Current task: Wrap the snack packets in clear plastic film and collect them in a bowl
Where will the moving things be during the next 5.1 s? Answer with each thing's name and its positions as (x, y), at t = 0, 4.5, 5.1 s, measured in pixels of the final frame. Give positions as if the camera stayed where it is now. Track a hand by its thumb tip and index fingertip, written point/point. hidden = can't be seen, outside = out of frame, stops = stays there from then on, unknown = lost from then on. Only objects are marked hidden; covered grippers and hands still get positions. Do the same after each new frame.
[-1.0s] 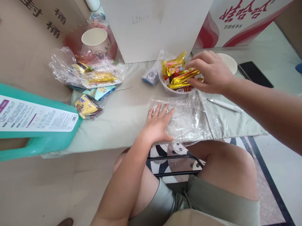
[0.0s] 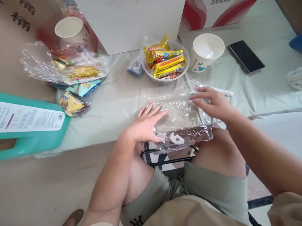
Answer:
clear plastic film sheet: (180, 119) (183, 119) (166, 114)
left hand: (159, 139)/(168, 111) (150, 99)/(150, 103) (138, 94)/(141, 94)

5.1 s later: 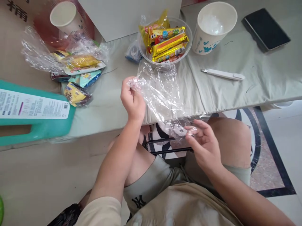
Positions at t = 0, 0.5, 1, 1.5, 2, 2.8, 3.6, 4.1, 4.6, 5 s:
clear plastic film sheet: (163, 100) (188, 98) (196, 89) (200, 91) (188, 113) (168, 124) (160, 115) (174, 97) (172, 81) (167, 88)
left hand: (134, 80)/(138, 81) (145, 82)/(146, 90) (138, 76)/(142, 87) (140, 74)/(143, 80) (157, 103)/(154, 97) (147, 118)/(144, 118) (131, 101)/(123, 103) (147, 82)/(142, 86) (137, 74)/(134, 77) (134, 75)/(137, 86)
right hand: (186, 134)/(194, 122) (242, 103)/(261, 101) (248, 103)/(247, 102) (266, 103)/(260, 107) (213, 129)/(220, 117) (187, 133)/(189, 134) (181, 131)/(182, 135) (206, 108)/(204, 106) (211, 80)/(209, 84) (202, 89)/(206, 88)

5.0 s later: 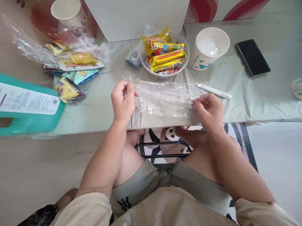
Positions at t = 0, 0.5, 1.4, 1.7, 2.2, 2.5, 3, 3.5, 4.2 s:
clear plastic film sheet: (163, 98) (164, 100) (165, 99) (164, 103) (165, 107) (167, 109) (166, 109) (161, 117) (173, 99)
left hand: (132, 82)/(134, 92) (136, 78)/(135, 89) (140, 106)/(137, 105) (143, 108)/(139, 117) (140, 104)/(139, 105) (136, 105)/(138, 104) (140, 98)/(137, 86) (154, 108)/(153, 92) (141, 79)/(148, 82)
right hand: (194, 103)/(198, 103) (200, 95)/(200, 95) (201, 95)/(200, 95) (196, 95)/(198, 101) (202, 96)/(197, 100) (201, 105)/(201, 99) (197, 110)/(200, 91) (164, 117)/(160, 91) (175, 87)/(179, 92)

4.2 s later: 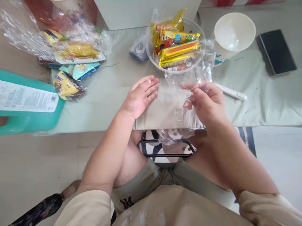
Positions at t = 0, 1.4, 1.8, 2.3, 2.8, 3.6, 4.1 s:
clear plastic film sheet: (184, 100) (177, 109) (175, 105) (178, 94) (179, 105) (176, 105) (185, 95)
left hand: (149, 76)/(155, 79) (162, 91)/(161, 93) (166, 92)/(163, 79) (165, 100)/(167, 93) (162, 93)/(161, 100) (165, 94)/(165, 82) (180, 99)/(178, 90)
right hand: (190, 88)/(192, 93) (196, 99)/(189, 106) (183, 101)/(187, 96) (183, 101)/(185, 101) (201, 95)/(194, 103) (180, 118)/(181, 121) (189, 102)/(189, 92)

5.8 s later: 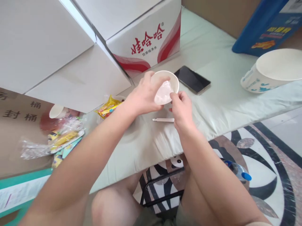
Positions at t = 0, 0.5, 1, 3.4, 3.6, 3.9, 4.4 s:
white paper cup with teal print: (165, 89) (176, 51) (186, 19) stops
film-wrapped blue snack packet: hidden hidden hidden (97, 144) (118, 150) (129, 150) (127, 147)
left hand: (165, 103)/(164, 81) (163, 99)/(163, 98) (166, 103)/(164, 100) (63, 148)/(80, 152) (96, 155)/(104, 145) (113, 153)/(117, 146) (117, 153)/(120, 154)

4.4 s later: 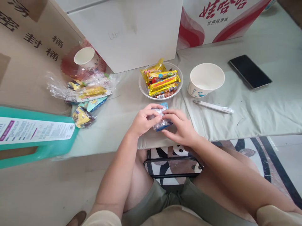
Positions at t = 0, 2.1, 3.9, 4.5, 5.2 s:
film-wrapped blue snack packet: (160, 117) (267, 89) (130, 102) (133, 103) (134, 102)
pink ribbed plastic bowl: (84, 64) hidden (55, 65) (72, 70) (93, 19)
white paper cup with teal print: (87, 60) hidden (60, 60) (71, 75) (86, 85)
left hand: (163, 117)/(161, 120) (266, 95)/(265, 81) (130, 105)/(125, 96) (133, 106)/(129, 96) (133, 106)/(129, 95)
right hand: (164, 128)/(161, 121) (298, 13)/(287, 21) (75, 67)/(59, 63) (57, 50)/(59, 55) outside

